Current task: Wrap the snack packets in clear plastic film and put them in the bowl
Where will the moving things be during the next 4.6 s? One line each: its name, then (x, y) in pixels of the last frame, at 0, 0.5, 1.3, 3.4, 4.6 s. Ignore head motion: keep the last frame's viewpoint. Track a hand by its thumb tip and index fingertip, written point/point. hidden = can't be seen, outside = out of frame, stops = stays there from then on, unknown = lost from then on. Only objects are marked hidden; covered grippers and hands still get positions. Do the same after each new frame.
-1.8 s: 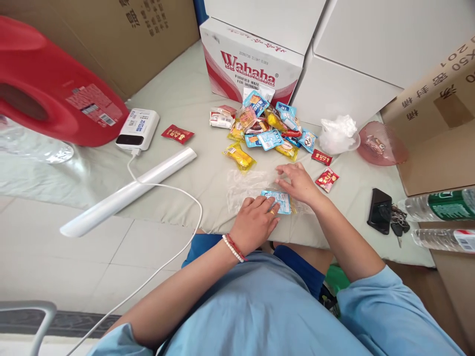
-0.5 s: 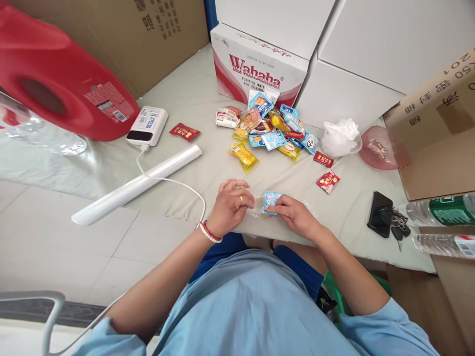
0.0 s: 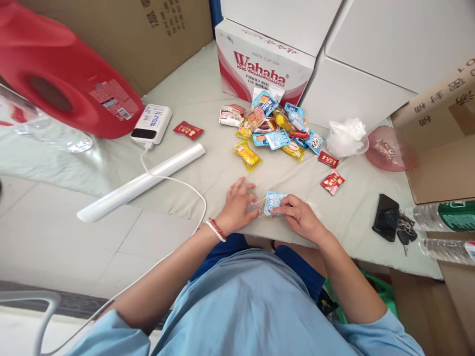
blue and orange snack packet bundle: (275, 203) (277, 196) (270, 199) (376, 151) (381, 149)
clear plastic film sheet: (272, 204) (282, 199) (271, 199) (376, 151) (381, 149)
left hand: (257, 206)/(254, 201) (276, 207)/(283, 200) (271, 219)/(279, 208) (240, 200)/(244, 194) (273, 213)/(271, 200)
right hand: (283, 212)/(268, 214) (286, 218)/(272, 216) (283, 192)/(282, 196) (387, 146)/(388, 148) (310, 185)/(311, 187)

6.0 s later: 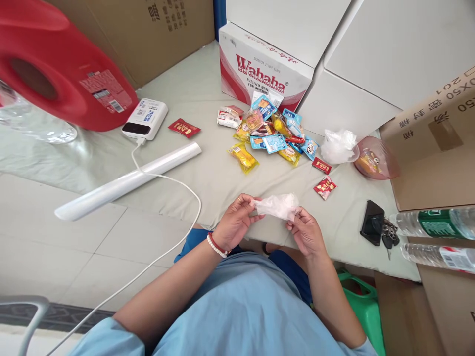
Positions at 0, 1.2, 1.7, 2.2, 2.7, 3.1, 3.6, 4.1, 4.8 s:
clear plastic film sheet: (278, 206) (270, 220) (282, 220) (282, 210) (267, 217) (261, 213) (269, 211) (268, 210) (266, 208)
left hand: (258, 203)/(252, 205) (258, 207)/(253, 198) (258, 205)/(258, 199) (250, 202)/(246, 205) (235, 207)/(237, 205) (252, 221)/(253, 224) (247, 204)/(246, 209) (254, 217)/(257, 220) (232, 187)/(226, 194)
right hand: (288, 215)/(291, 213) (291, 211)/(291, 217) (302, 212)/(302, 217) (311, 212)/(311, 217) (303, 208)/(304, 210) (303, 213)/(306, 204) (304, 219)/(307, 204) (306, 217)/(308, 205) (309, 195)/(312, 188)

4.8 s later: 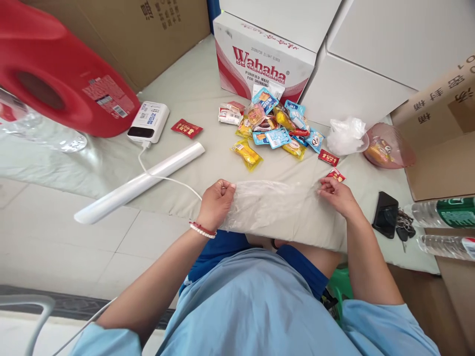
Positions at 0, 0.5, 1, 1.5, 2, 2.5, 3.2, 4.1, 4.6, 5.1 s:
light blue snack packet: (315, 140) (315, 140) (315, 140) (315, 140) (315, 140) (315, 140) (315, 140) (283, 174) (320, 222) (278, 200)
left hand: (237, 184)/(232, 192) (233, 182)/(230, 191) (244, 209)/(258, 202) (248, 232)/(251, 197) (234, 218)/(242, 189) (262, 198)/(266, 195) (254, 204)/(257, 189) (263, 221)/(258, 188) stops
right hand: (317, 189)/(320, 182) (289, 219)/(282, 214) (305, 232)/(296, 227) (332, 251)/(322, 249) (237, 230)/(238, 204) (237, 232)/(232, 211) (263, 212)/(258, 214) (296, 169)/(295, 172) (326, 216)/(322, 218) (283, 203)/(285, 192)

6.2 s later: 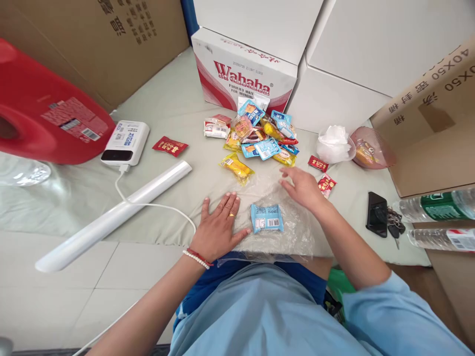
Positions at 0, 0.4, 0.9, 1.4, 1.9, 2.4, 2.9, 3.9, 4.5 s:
clear plastic film sheet: (269, 216) (269, 216) (269, 216) (269, 216) (269, 216) (269, 216) (269, 216) (267, 216) (261, 205)
light blue and white snack packet: (266, 148) (275, 147) (266, 216) (265, 215) (280, 215) (283, 212) (262, 218) (270, 216) (270, 216)
left hand: (249, 228)/(242, 199) (249, 229)/(241, 199) (249, 228)/(242, 200) (241, 227)/(240, 199) (209, 258)/(237, 242) (222, 253)/(234, 240) (213, 258)/(236, 246) (223, 250)/(226, 253) (227, 206)/(224, 212)
right hand: (279, 183)/(275, 171) (273, 152)/(268, 148) (267, 234)/(262, 219) (265, 230)/(264, 216) (300, 266)/(294, 250) (287, 224)/(277, 202) (268, 231)/(256, 210) (301, 249)/(294, 248) (291, 208)/(291, 211)

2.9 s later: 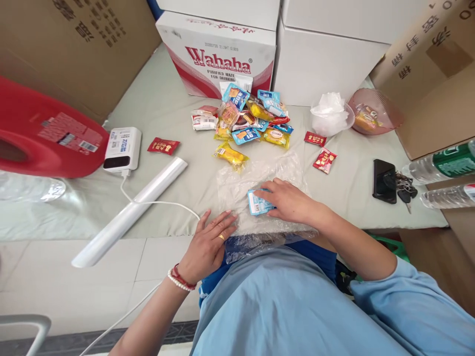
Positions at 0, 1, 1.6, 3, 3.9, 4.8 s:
clear plastic film sheet: (260, 201) (263, 197) (257, 188) (261, 188) (264, 200) (273, 193)
light blue snack packet: (258, 205) (258, 205) (258, 205) (270, 200) (261, 200) (263, 197)
light blue and white snack packet: (260, 201) (267, 198) (267, 198) (270, 196) (261, 197) (263, 193)
left hand: (220, 242)/(239, 230) (227, 234)/(230, 237) (224, 194)/(224, 200) (266, 203)/(269, 197) (244, 198)/(236, 192) (266, 209)/(271, 198)
right hand: (269, 212)/(254, 194) (302, 225)/(296, 225) (289, 187)/(290, 190) (264, 174)/(262, 173) (272, 210)/(255, 206) (286, 191)/(288, 184)

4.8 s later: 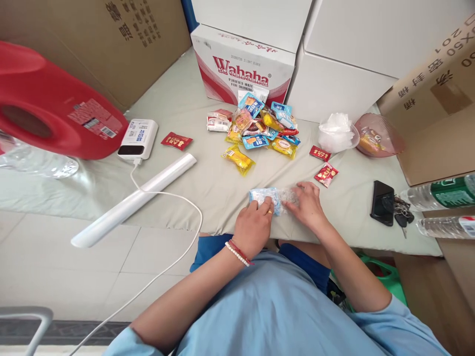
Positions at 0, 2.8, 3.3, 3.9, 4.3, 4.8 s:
clear plastic film sheet: (275, 200) hidden hidden (370, 133) stops
light blue snack packet: (265, 202) hidden hidden (370, 133) stops
light blue and white snack packet: (266, 199) hidden hidden (370, 133) stops
clear plastic film sheet: hidden (351, 121) (361, 116) (274, 209) (273, 217) (274, 218)
right hand: (288, 199)/(290, 193) (358, 114)/(353, 115) (360, 127)/(361, 127) (273, 219)/(277, 223) (273, 213)/(275, 214) (276, 213)/(281, 218)

